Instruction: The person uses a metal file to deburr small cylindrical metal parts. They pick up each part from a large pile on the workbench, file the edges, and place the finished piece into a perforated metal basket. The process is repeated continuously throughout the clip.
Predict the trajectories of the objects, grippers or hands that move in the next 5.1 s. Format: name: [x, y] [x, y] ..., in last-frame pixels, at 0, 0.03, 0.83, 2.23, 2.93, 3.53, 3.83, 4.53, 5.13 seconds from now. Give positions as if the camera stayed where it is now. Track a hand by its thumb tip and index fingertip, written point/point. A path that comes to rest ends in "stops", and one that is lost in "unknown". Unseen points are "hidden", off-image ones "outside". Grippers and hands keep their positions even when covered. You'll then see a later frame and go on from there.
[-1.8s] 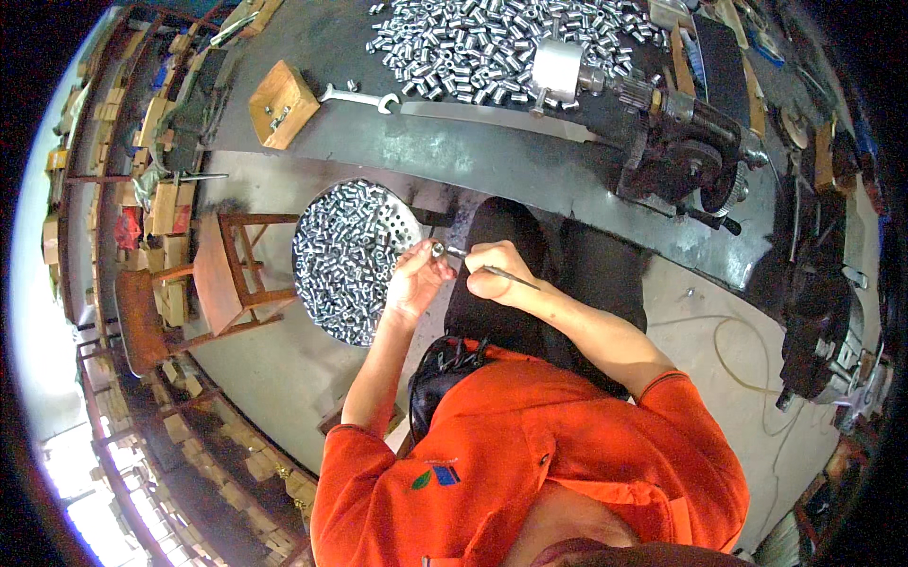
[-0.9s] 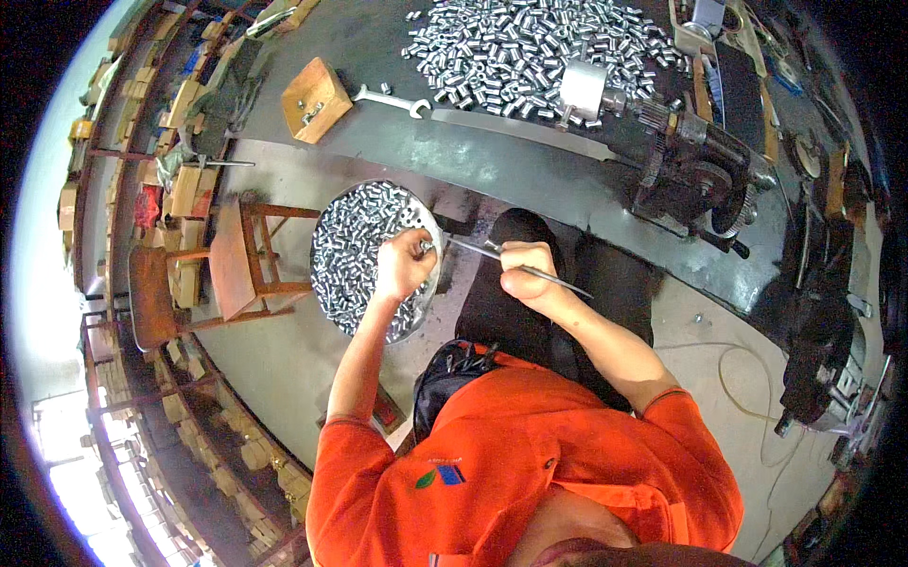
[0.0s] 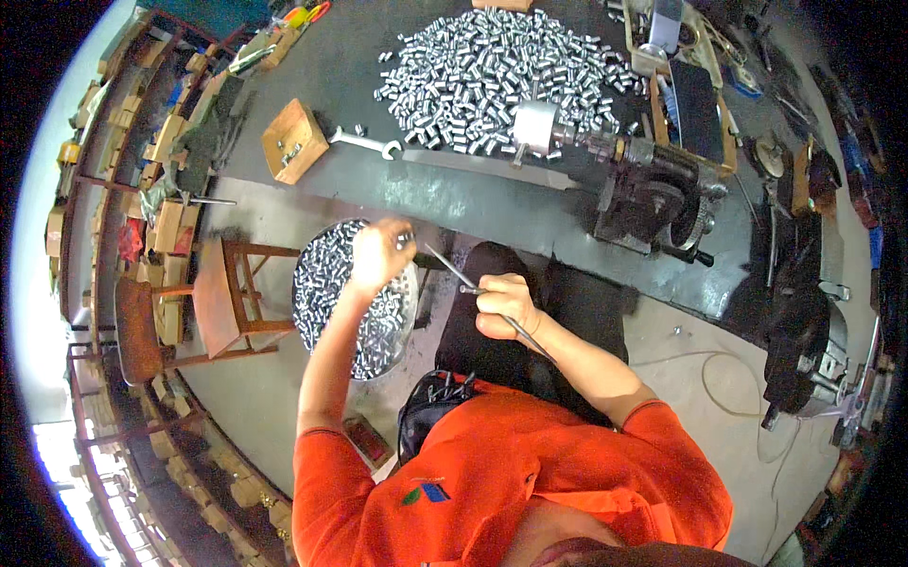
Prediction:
small cylindrical metal part: hidden hidden [392, 285] [438, 290] [410, 281] [433, 284] [406, 198] hidden hidden
left hand: [411, 243]/[407, 232] [413, 228]/[409, 215] [392, 283]/[388, 287] [446, 299]/[449, 286] [416, 287]/[411, 276] [438, 287]/[440, 273] [418, 202]/[409, 190] [390, 280]/[393, 267] [397, 273]/[398, 262]
right hand: [478, 319]/[502, 311] [479, 317]/[503, 310] [475, 309]/[497, 305] [461, 322]/[476, 313] [474, 314]/[491, 308] [472, 324]/[490, 316] [475, 315]/[497, 310] [473, 314]/[493, 310] [468, 314]/[486, 311]

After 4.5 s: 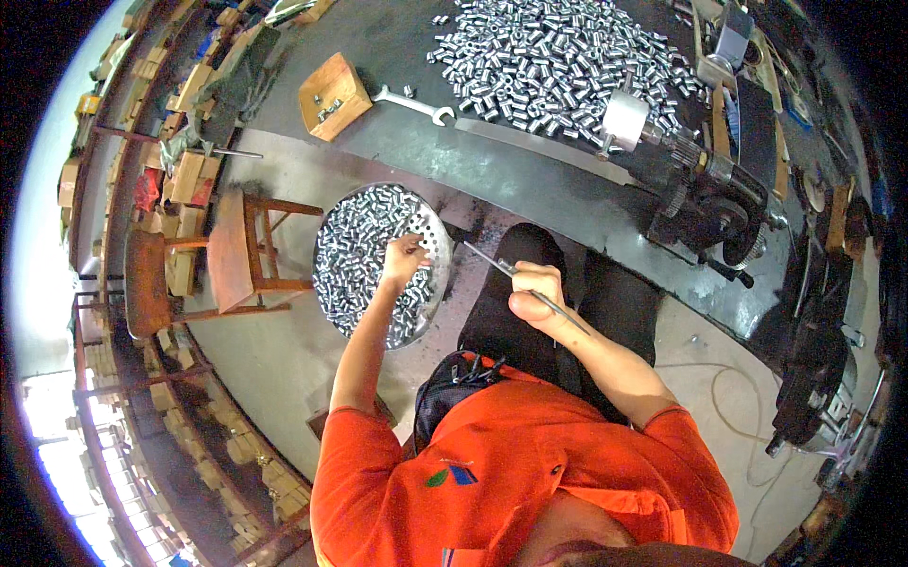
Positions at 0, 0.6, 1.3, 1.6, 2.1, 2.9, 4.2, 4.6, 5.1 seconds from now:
thin metal file: [526, 288] [521, 288] [512, 290] [515, 286] [533, 282] [535, 285] [524, 284] [520, 292] [508, 293]
small cylindrical metal part: [420, 251] [431, 238] [477, 266] [481, 267] [442, 250] [446, 234] hidden hidden hidden
small cylindrical metal part: hidden hidden hidden hidden hidden hidden [413, 246] [469, 267] [472, 274]
left hand: [421, 249]/[425, 236] [431, 243]/[433, 231] [481, 271]/[481, 268] [486, 268]/[482, 269] [449, 254]/[448, 243] [455, 238]/[452, 227] [419, 250]/[417, 242] [467, 277]/[468, 263] [480, 281]/[484, 270]
right hand: [512, 297]/[532, 296] [506, 296]/[524, 295] [497, 302]/[514, 295] [498, 300]/[518, 294] [516, 295]/[535, 292] [519, 297]/[539, 292] [507, 294]/[527, 293] [500, 302]/[516, 297] [498, 308]/[508, 300]

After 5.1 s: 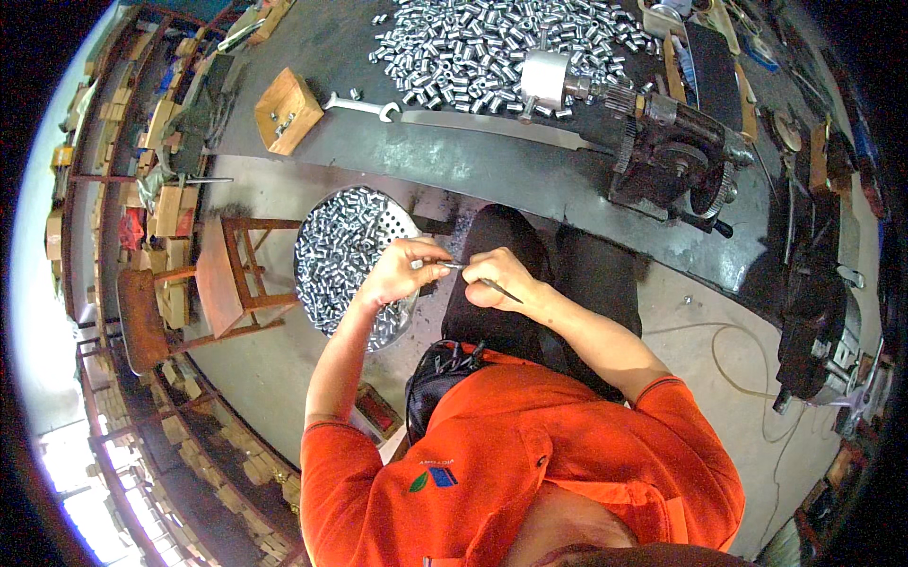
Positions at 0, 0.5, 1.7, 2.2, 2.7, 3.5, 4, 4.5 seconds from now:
thin metal file: [478, 278] [484, 269] [505, 265] [500, 269] [478, 272] [492, 267] stops
small cylindrical metal part: [438, 264] [447, 252] [422, 248] [429, 248] [443, 254] hidden hidden hidden
left hand: [447, 269]/[450, 258] [450, 259]/[454, 250] [430, 255]/[426, 244] [435, 254]/[435, 241] [443, 259]/[448, 248] [435, 31]/[418, 15] [385, 255]/[384, 244] [386, 237]/[382, 228]
right hand: [471, 294]/[480, 285] [470, 288]/[487, 281] [484, 283]/[505, 273] [476, 284]/[498, 275] [462, 286]/[481, 275] [477, 280]/[499, 275] stops

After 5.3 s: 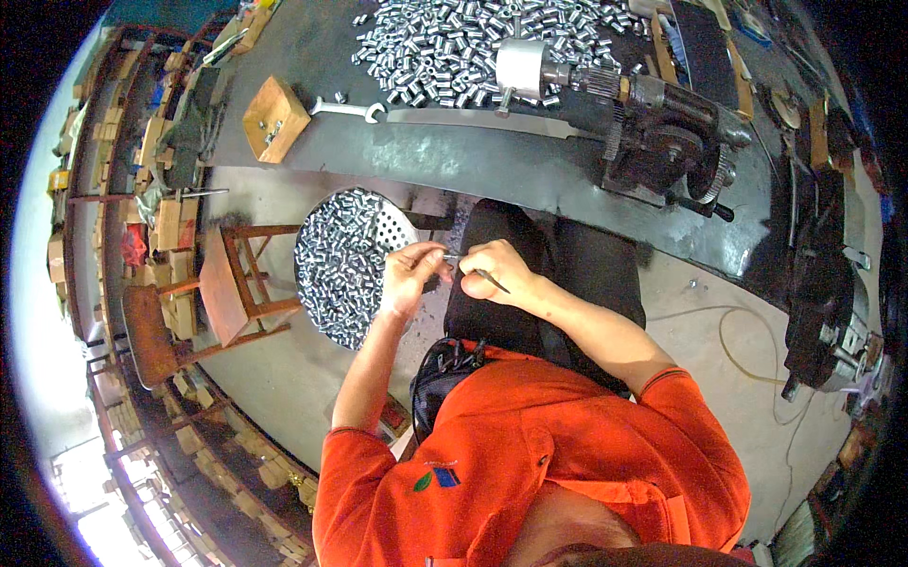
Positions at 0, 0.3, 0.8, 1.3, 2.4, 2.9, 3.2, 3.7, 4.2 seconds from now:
thin metal file: [474, 269] [478, 264] [492, 264] [491, 258] [489, 268] [493, 262] [492, 276] [475, 271] [483, 260]
small cylindrical metal part: [444, 257] [441, 250] [412, 250] [422, 256] hidden hidden hidden hidden hidden
small cylindrical metal part: hidden hidden hidden hidden hidden [387, 242] [418, 253] [441, 253] [429, 242]
left hand: [439, 253]/[446, 251] [447, 257]/[450, 244] [414, 254]/[414, 242] [428, 257]/[427, 247] [360, 217]/[359, 206] [393, 241]/[381, 242] [404, 244]/[419, 244] [439, 249]/[445, 247] [437, 250]/[438, 235]
right hand: [467, 284]/[478, 276] [467, 280]/[476, 275] [475, 283]/[495, 273] [472, 284]/[490, 273] [475, 279]/[497, 272] [478, 273]/[496, 270] [471, 282]/[487, 276] [467, 285]/[481, 276] [472, 278]/[493, 270]

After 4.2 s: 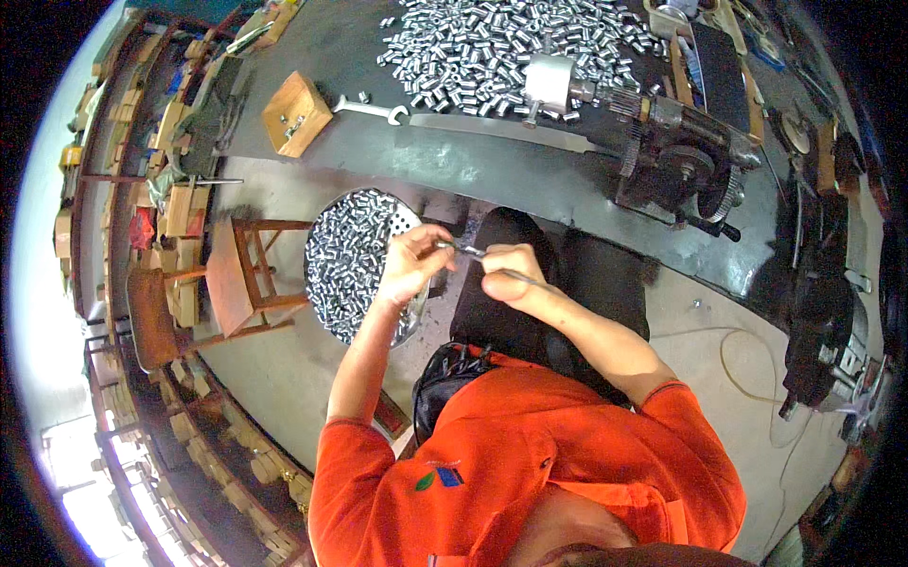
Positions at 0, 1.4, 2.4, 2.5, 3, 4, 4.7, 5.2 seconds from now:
small cylindrical metal part: [443, 245] [430, 136] hidden hidden hidden hidden hidden hidden
small cylindrical metal part: hidden hidden hidden [390, 235] [434, 249] [463, 258] [424, 246] [429, 237]
left hand: [450, 254]/[452, 239] [439, 141]/[430, 130] [390, 239]/[387, 234] [391, 240]/[388, 235] [437, 256]/[433, 242] [459, 261]/[464, 257] [429, 250]/[429, 238] [438, 242]/[437, 228]

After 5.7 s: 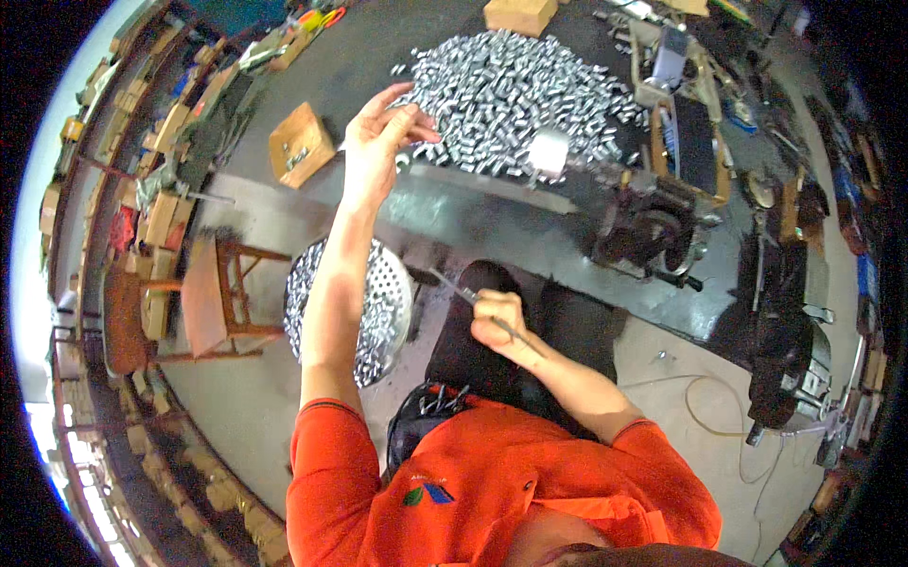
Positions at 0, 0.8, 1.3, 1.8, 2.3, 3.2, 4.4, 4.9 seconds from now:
thin metal file: [490, 315] [482, 319] [484, 327] [469, 327] [483, 310] [488, 308] [484, 316] [481, 319]
small cylindrical metal part: hidden hidden [424, 308] [441, 310] [414, 287] [420, 301] hidden hidden
left hand: [409, 114]/[409, 96] [381, 298]/[378, 296] [412, 300]/[427, 301] [437, 309]/[442, 303] [422, 296]/[424, 285] [423, 309]/[422, 297] [378, 241]/[378, 229] [391, 300]/[391, 294]
right hand: [472, 326]/[495, 323] [466, 327]/[485, 325] [464, 332]/[479, 330] [460, 336]/[469, 331] [470, 326]/[487, 322] [468, 323]/[479, 322] [465, 331]/[485, 325] [464, 328]/[486, 326]

